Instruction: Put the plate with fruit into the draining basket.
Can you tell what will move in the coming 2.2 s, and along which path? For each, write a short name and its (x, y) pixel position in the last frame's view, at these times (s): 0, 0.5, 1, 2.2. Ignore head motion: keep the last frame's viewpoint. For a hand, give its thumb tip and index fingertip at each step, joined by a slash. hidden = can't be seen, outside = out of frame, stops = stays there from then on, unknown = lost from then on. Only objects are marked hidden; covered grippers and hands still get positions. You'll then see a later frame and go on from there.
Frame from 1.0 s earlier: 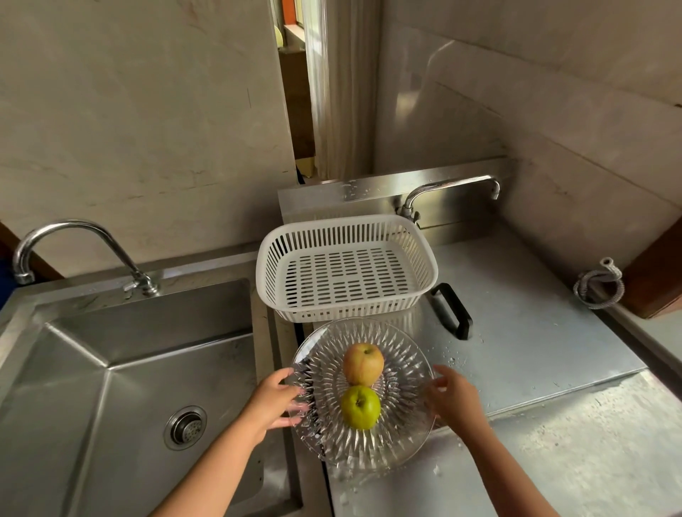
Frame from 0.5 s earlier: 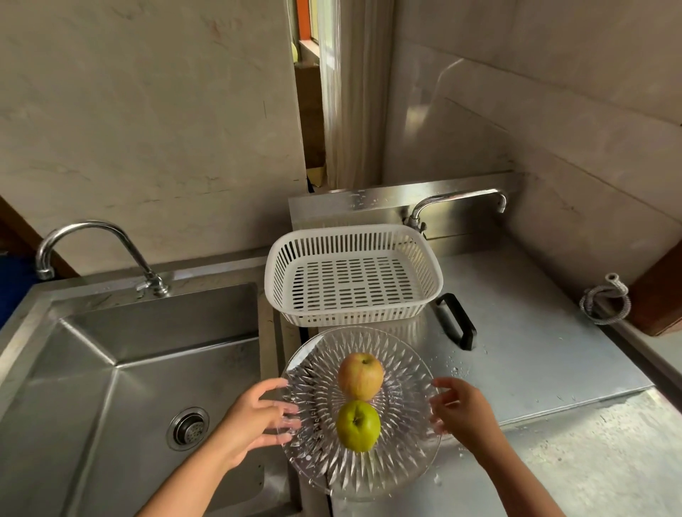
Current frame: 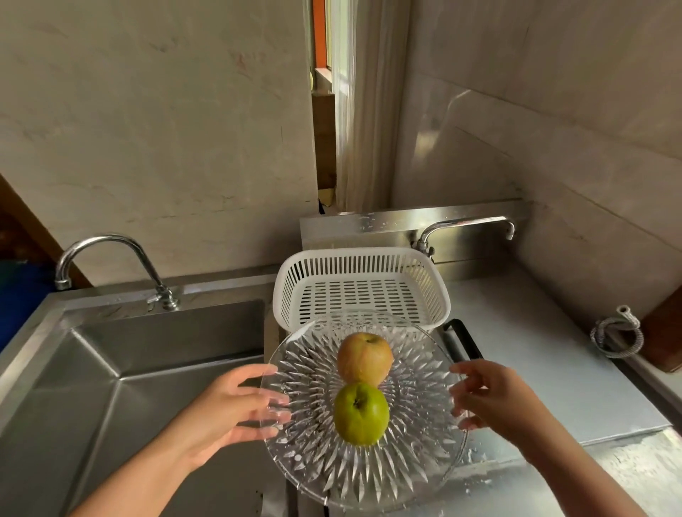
clear glass plate with two apples: (364, 414) (369, 298) (361, 295) (359, 298)
left hand: (274, 402)/(280, 374) (302, 295)/(304, 277) (307, 293)/(309, 280) (311, 295)/(306, 284)
right hand: (455, 398)/(446, 375) (438, 294)/(430, 281) (426, 290)/(419, 282) (418, 294)/(417, 285)

